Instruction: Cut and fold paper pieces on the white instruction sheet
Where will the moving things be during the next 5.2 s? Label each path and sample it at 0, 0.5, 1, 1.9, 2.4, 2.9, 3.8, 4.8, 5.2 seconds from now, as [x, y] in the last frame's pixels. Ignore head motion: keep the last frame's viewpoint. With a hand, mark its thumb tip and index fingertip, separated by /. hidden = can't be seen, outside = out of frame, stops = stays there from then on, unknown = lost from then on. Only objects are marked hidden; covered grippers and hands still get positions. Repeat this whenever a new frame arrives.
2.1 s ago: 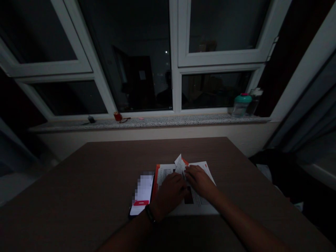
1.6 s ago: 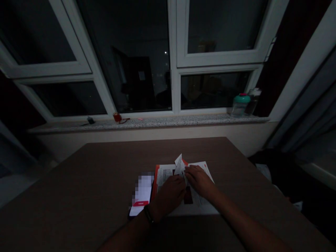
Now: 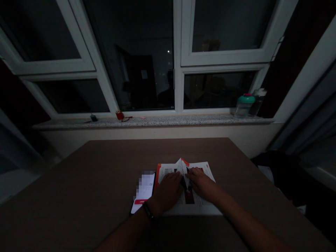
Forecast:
folded printed origami paper: [183, 171] [183, 170] [183, 172] [182, 178] [182, 177] [183, 174] [182, 172] stops
left hand: [179, 189]/[184, 178] [180, 189]/[185, 180] [175, 185]/[183, 176] [174, 180]/[183, 171] [172, 180]/[183, 171] [172, 181]/[181, 178] [184, 193]/[183, 185] [184, 192]/[184, 182] [186, 194]/[184, 181]
right hand: [192, 182]/[184, 179] [193, 183]/[184, 179] [193, 187]/[183, 181] [192, 180]/[183, 175] [193, 180]/[184, 174] [193, 180]/[186, 179] [188, 187]/[185, 184] stops

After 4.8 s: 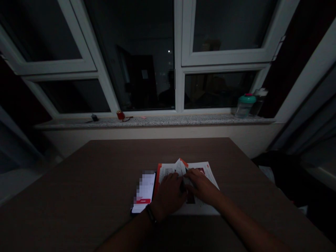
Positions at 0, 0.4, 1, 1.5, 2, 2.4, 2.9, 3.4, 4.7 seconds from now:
left hand: [185, 192]/[184, 182] [187, 194]/[185, 181] [185, 192]/[185, 177] [186, 192]/[185, 177] [183, 187]/[184, 179] [183, 185]/[185, 178] [184, 187]/[184, 177] [187, 197]/[185, 177] [182, 185]/[184, 181]
right hand: [188, 186]/[183, 178] [188, 187]/[182, 177] [189, 187]/[182, 174] [188, 185]/[181, 177] [190, 183]/[181, 175] [189, 183]/[181, 175] [188, 185]/[182, 175] [189, 194]/[182, 176] [189, 185]/[181, 176]

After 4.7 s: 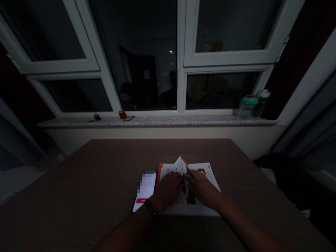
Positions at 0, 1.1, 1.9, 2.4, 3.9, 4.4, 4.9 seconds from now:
left hand: [182, 186]/[185, 181] [181, 184]/[184, 180] [184, 195]/[185, 179] [182, 193]/[185, 179] [185, 192]/[186, 177] [189, 199]/[186, 178] [182, 187]/[184, 179]
right hand: [190, 186]/[182, 176] [189, 184]/[181, 176] [188, 195]/[183, 175] [190, 190]/[183, 176] [190, 189]/[183, 176] stops

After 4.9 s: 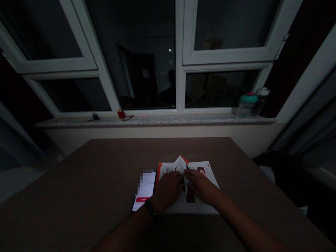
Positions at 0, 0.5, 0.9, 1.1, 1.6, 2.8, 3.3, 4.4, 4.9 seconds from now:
left hand: [182, 185]/[184, 178] [182, 186]/[184, 176] [182, 186]/[184, 177] [182, 186]/[184, 177] [187, 194]/[185, 177] [182, 195]/[184, 176] [178, 179]/[179, 182] [181, 187]/[185, 183] [182, 185]/[185, 179]
right hand: [190, 186]/[183, 174] [188, 185]/[182, 173] [190, 185]/[182, 173] [190, 186]/[183, 173] [190, 191]/[183, 173] [189, 188]/[182, 175] [188, 180]/[182, 182] [190, 185]/[187, 181] [189, 184]/[185, 179]

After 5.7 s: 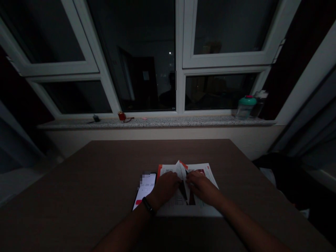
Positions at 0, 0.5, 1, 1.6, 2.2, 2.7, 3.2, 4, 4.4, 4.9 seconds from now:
left hand: [178, 184]/[181, 184] [177, 180]/[181, 182] [181, 191]/[183, 182] [183, 192]/[182, 181] [189, 203]/[185, 184] [184, 203]/[184, 183] [180, 194]/[182, 171] [176, 183]/[180, 178] [175, 182]/[181, 175] [175, 181]/[183, 178]
right hand: [190, 185]/[186, 185] [189, 180]/[186, 185] [191, 186]/[185, 183] [189, 190]/[184, 181] [188, 201]/[183, 181] [191, 190]/[183, 181] [193, 189]/[185, 181] [192, 185]/[186, 181] [192, 182]/[187, 177] [193, 182]/[187, 178]

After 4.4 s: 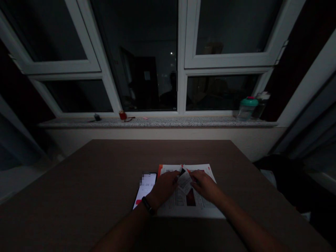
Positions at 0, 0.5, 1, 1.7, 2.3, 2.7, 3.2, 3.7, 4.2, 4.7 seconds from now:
folded printed origami paper: [184, 181] [185, 181] [184, 180] [184, 177] [183, 175] [183, 174] [183, 175] [183, 175] [179, 176] [183, 177]
left hand: [176, 182]/[182, 175] [176, 181]/[184, 178] [176, 184]/[181, 186] [177, 193]/[180, 187] [179, 186]/[179, 186] [184, 195]/[181, 187] [182, 196]/[180, 188] [180, 191]/[182, 183] [182, 192]/[185, 182] [181, 189]/[182, 176]
right hand: [193, 183]/[188, 178] [194, 182]/[187, 178] [196, 185]/[189, 187] [195, 187]/[188, 188] [189, 183]/[189, 186] [189, 195]/[189, 187] [191, 194]/[185, 190] [192, 190]/[186, 190] [196, 183]/[191, 178] [200, 178]/[197, 176]

